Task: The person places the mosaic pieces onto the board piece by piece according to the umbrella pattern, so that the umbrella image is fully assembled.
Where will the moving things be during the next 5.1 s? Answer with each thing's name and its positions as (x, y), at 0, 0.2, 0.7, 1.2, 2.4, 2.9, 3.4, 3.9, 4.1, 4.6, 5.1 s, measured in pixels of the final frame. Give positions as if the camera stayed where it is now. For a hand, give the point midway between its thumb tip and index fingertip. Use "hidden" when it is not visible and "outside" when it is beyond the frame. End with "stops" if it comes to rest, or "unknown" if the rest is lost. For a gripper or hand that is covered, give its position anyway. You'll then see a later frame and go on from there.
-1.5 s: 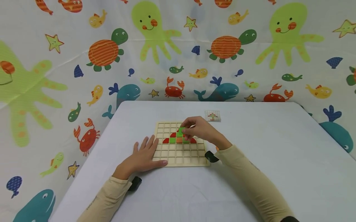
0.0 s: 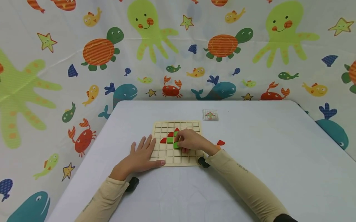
right hand: (173, 145) (173, 145) (173, 145) (173, 140) (214, 149) (213, 149) (213, 150) (211, 150) (210, 150) (209, 151) (205, 148)

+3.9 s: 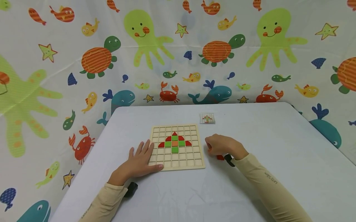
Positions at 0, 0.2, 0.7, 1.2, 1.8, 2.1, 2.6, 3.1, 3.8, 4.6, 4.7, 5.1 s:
orange square tile: hidden hidden hidden hidden (200, 142) (197, 143) (192, 147) (184, 149) (179, 154) (175, 156) stops
right hand: (208, 152) (206, 152) (206, 153) (201, 151) (196, 147) (193, 147) (186, 148) (180, 151) (175, 154) stops

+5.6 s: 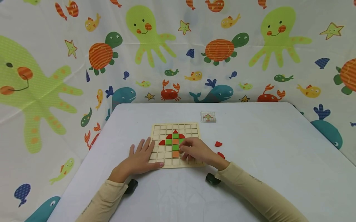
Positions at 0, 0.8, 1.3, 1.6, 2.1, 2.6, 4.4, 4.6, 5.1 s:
red quarter-circle tile: (218, 144) (218, 144) (218, 144) (218, 144) (218, 144) (218, 144) (215, 141) (213, 140) (209, 140)
right hand: (176, 149) (175, 150) (176, 150) (181, 145) (197, 140) (211, 141) (212, 143) (210, 142) (207, 139)

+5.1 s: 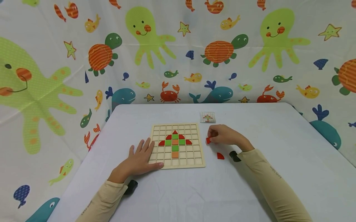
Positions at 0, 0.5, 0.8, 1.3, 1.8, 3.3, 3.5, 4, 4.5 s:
red quarter-circle tile: (209, 141) (204, 138) (200, 138) (195, 141) (191, 145) (178, 161) (177, 161) stops
right hand: (207, 140) (202, 137) (198, 138) (193, 141) (188, 145) (175, 160) (174, 161) stops

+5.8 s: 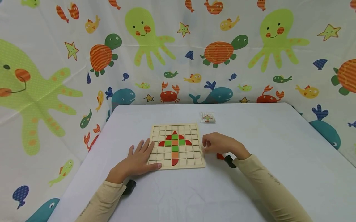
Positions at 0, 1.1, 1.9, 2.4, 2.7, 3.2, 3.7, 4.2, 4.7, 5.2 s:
red quarter-circle tile: (220, 157) (217, 154) (209, 148) (209, 146) (207, 146) (198, 140) (192, 146) (177, 148) (166, 160) hidden
right hand: (201, 151) (205, 150) (205, 151) (205, 149) (201, 145) (194, 139) (187, 144) (171, 147) (162, 159) unknown

